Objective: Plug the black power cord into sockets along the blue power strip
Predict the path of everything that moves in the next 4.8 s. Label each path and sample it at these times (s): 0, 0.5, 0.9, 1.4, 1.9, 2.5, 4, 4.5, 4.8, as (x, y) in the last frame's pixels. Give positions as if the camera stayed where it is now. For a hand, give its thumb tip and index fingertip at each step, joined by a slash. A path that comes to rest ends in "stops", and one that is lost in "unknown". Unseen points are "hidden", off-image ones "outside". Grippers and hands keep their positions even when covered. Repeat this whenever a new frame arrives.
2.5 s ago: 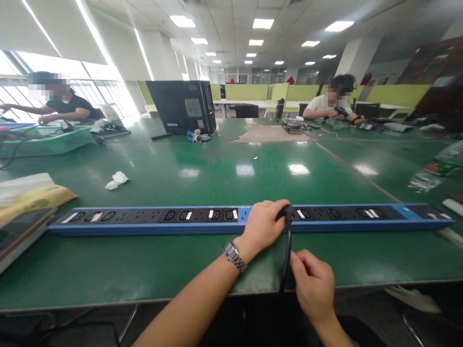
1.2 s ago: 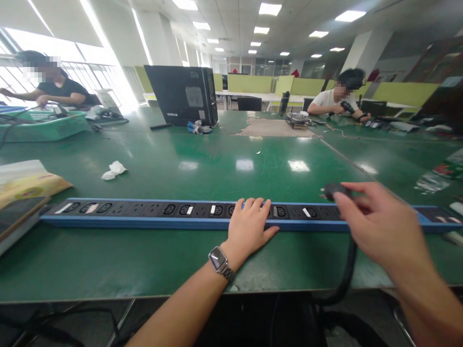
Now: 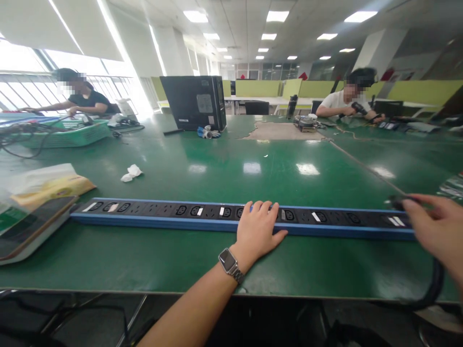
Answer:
black power cord with plug: (438, 268) (273, 251) (202, 253) (195, 253) (201, 249) (256, 248) (355, 257) (331, 255) (327, 256)
left hand: (287, 231)/(279, 206) (259, 216)/(258, 198) (212, 212)/(209, 202) (210, 215)/(213, 203) (218, 214)/(216, 204) (263, 213)/(259, 205) unknown
right hand: (393, 212)/(399, 207) (301, 235)/(297, 223) (311, 248)/(308, 254) (312, 249)/(310, 254) (311, 248)/(309, 255) (311, 248)/(309, 254) (323, 211)/(320, 213) (304, 207)/(308, 214) (304, 208)/(308, 213)

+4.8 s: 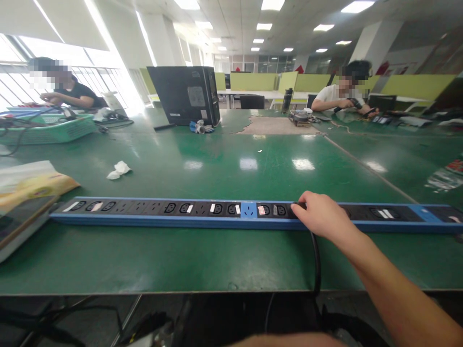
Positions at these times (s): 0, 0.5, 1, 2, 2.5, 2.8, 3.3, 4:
black power cord with plug: (317, 251) (372, 241) (401, 252) (248, 247) (184, 256) (181, 254) (188, 252) (242, 248)
right hand: (294, 203)/(299, 208) (331, 182)/(335, 184) (358, 207)/(360, 207) (282, 225)/(281, 228) (290, 244)/(291, 254) stops

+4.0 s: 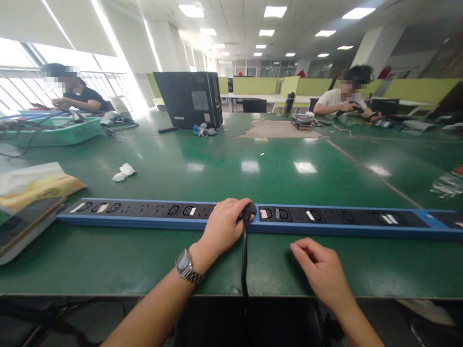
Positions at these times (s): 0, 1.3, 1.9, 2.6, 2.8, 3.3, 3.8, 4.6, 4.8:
black power cord with plug: (245, 251) (317, 255) (356, 247) (404, 256) (404, 252) (176, 248) (181, 252) (247, 249) (253, 250)
left hand: (251, 216)/(252, 205) (281, 229)/(279, 208) (281, 229)/(279, 208) (280, 228)/(279, 206) (285, 232)/(281, 200) (194, 197)/(186, 185) (208, 214)/(209, 203) (255, 217)/(254, 203) (258, 219)/(258, 205)
right hand: (292, 246)/(292, 257) (299, 207)/(304, 209) (317, 192)/(319, 193) (360, 210)/(363, 213) (354, 200)/(357, 201) (302, 240)/(298, 246) (301, 254)/(298, 260) (297, 255)/(294, 260) (296, 256)/(294, 260)

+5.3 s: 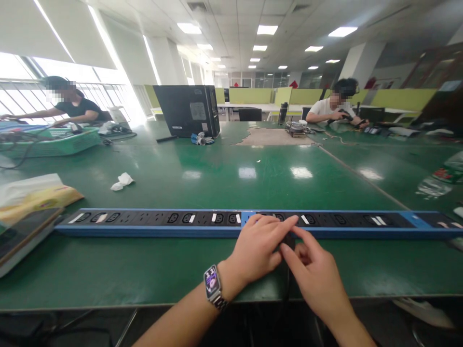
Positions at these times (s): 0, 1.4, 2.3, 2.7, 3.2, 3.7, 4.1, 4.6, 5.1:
black power cord with plug: (287, 265) (368, 245) (406, 255) (401, 253) (397, 255) (261, 259) (185, 261) (185, 257) (245, 254)
left hand: (281, 246)/(293, 215) (256, 241)/(256, 212) (256, 241)/(255, 212) (256, 241)/(255, 212) (255, 240)/(255, 212) (238, 225)/(243, 210) (195, 221)/(196, 209) (199, 216)/(199, 204) (244, 220)/(250, 208)
right hand: (286, 245)/(287, 229) (346, 202)/(347, 200) (367, 222)/(367, 220) (356, 212)/(357, 212) (369, 215)/(366, 211) (285, 238)/(281, 223) (303, 241)/(300, 243) (303, 242)/(301, 249) (302, 243)/(301, 251)

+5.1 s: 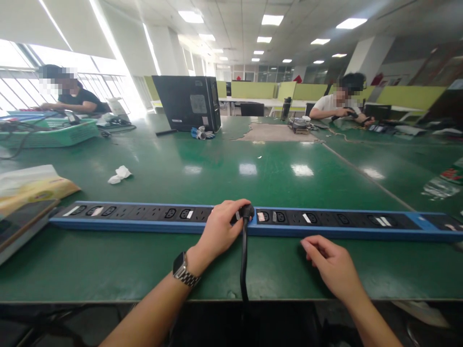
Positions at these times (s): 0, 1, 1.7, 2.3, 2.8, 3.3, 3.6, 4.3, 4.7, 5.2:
black power cord with plug: (245, 253) (324, 275) (317, 260) (314, 258) (405, 262) (400, 259) (294, 262) (190, 260) (184, 253) (240, 252)
left hand: (244, 218)/(251, 205) (286, 238)/(291, 215) (273, 237)/(274, 216) (273, 236)/(275, 214) (273, 235)/(275, 215) (276, 241)/(276, 214) (280, 233)/(280, 212) (209, 220)/(214, 203) (200, 211)/(198, 199) (251, 219)/(251, 206)
right hand: (304, 243)/(302, 250) (299, 223)/(297, 217) (296, 210)/(300, 212) (293, 211)/(296, 212) (361, 213)/(360, 211) (358, 206)/(360, 208) (289, 224)/(284, 214) (304, 243)/(303, 250) stops

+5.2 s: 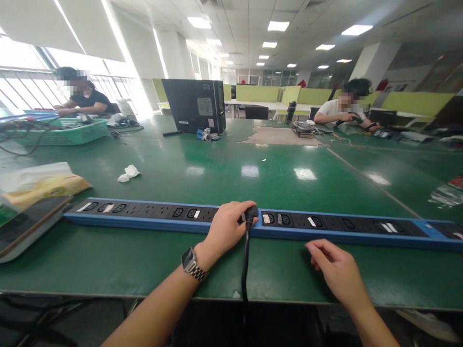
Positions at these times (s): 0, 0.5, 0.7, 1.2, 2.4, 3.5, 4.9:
black power cord with plug: (246, 253) (253, 255) (256, 257) (264, 257) (344, 252) (369, 264) (255, 256)
left hand: (257, 221)/(257, 208) (260, 222)/(258, 209) (257, 224)/(259, 211) (272, 226)/(274, 208) (273, 223)/(274, 215) (289, 234)/(285, 204) (255, 222)/(258, 210)
right hand: (309, 247)/(307, 254) (308, 248)/(307, 255) (308, 247)/(306, 255) (312, 246)/(305, 245) (326, 200)/(321, 195) (328, 218)/(325, 210) (312, 257)/(309, 262)

